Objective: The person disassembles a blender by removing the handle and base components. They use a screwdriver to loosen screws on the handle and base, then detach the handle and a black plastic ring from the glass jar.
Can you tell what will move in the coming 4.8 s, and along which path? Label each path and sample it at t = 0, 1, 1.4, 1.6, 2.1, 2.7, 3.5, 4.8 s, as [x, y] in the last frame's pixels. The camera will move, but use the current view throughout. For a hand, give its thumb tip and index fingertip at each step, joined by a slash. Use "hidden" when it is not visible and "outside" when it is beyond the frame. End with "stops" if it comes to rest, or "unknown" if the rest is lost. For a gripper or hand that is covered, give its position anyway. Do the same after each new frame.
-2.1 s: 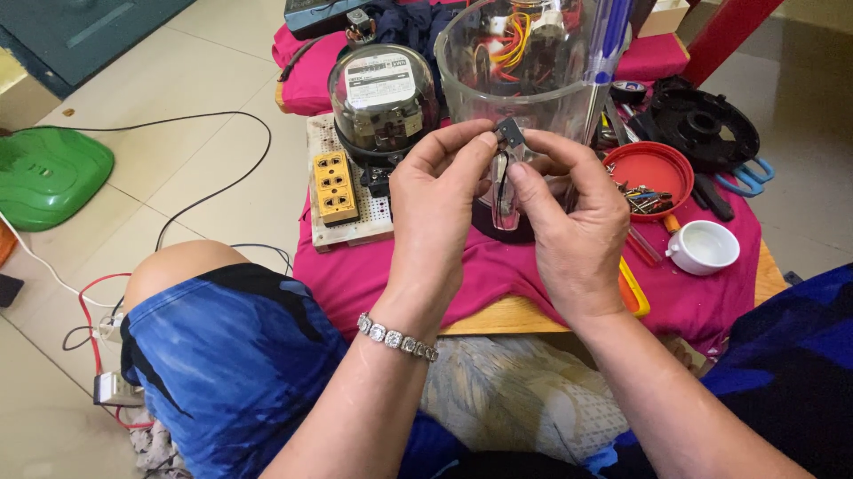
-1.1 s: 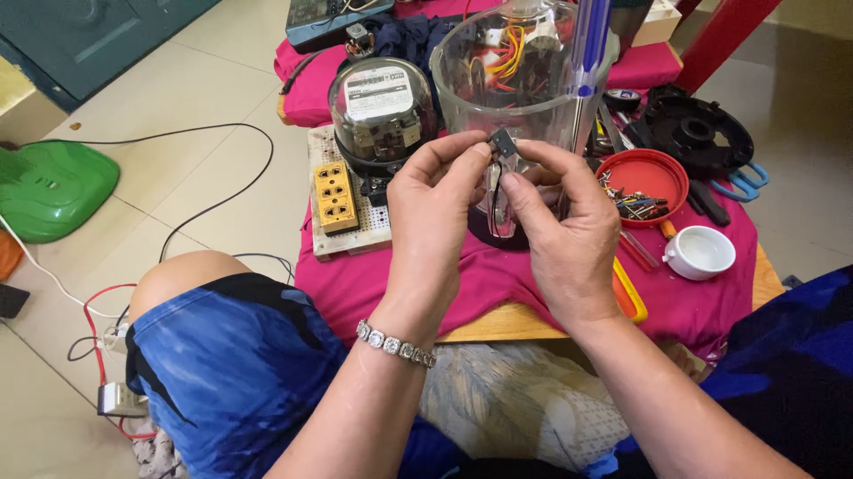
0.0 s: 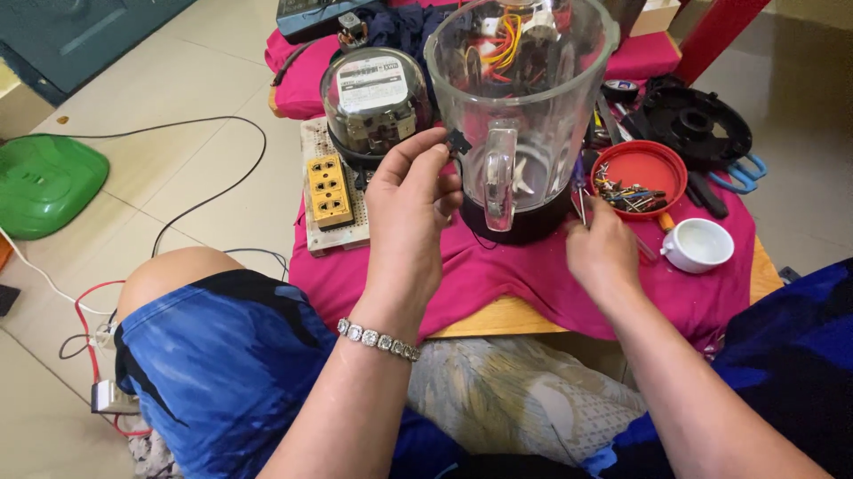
small black microswitch with wires: [458, 141] [490, 158] [472, 136] [472, 127] [459, 149] [466, 150] hidden hidden
black plastic blender handle: hidden hidden [665, 38] [664, 83] [561, 183] [516, 218] [435, 221] [425, 239]
left hand: [442, 152]/[444, 137] [468, 152]/[481, 138] [451, 137]/[468, 117] [449, 133]/[465, 109] [435, 159]/[444, 138] [444, 165]/[455, 140] [374, 173]/[386, 144] [345, 192]/[371, 180]
right hand: [576, 226]/[583, 203] [598, 120]/[604, 105] [636, 116]/[628, 100] [617, 185]/[608, 177] [537, 289]/[509, 259] [516, 297]/[500, 282] [521, 274]/[515, 254] [501, 274]/[495, 259]

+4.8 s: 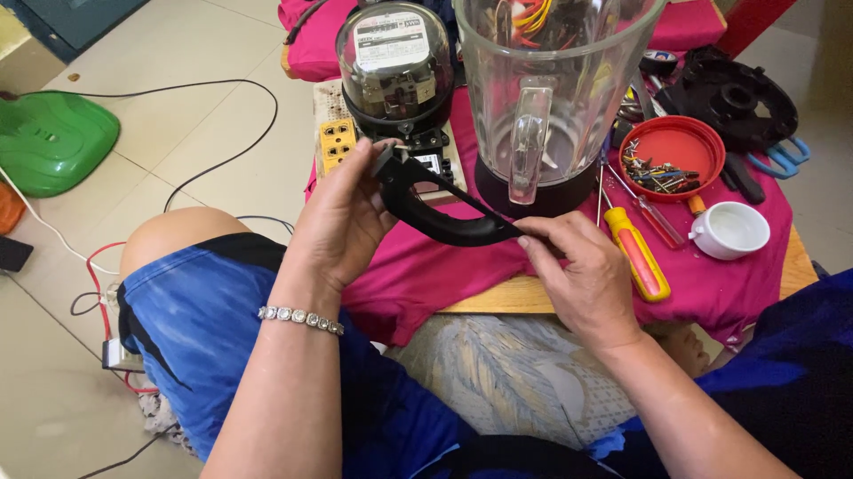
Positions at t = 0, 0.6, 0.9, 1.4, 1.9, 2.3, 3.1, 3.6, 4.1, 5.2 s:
black plastic blender handle: [446, 200] [453, 198] [451, 199] [449, 200] [458, 179] [452, 189] [473, 205] [476, 214] [481, 224] [473, 218]
left hand: [365, 144]/[393, 135] [415, 174]/[409, 138] [416, 170]/[407, 134] [419, 166]/[407, 130] [396, 149]/[408, 128] [395, 153]/[411, 145] [414, 161]/[420, 160] [426, 166]/[434, 167] [429, 169]/[438, 174] [435, 183]/[439, 165]
right hand: [524, 241]/[518, 225] [531, 235]/[525, 222] [530, 236]/[522, 223] [526, 240]/[520, 227] [518, 248]/[515, 231] [505, 258]/[504, 234] [501, 240]/[491, 236] [500, 248]/[485, 243] stops

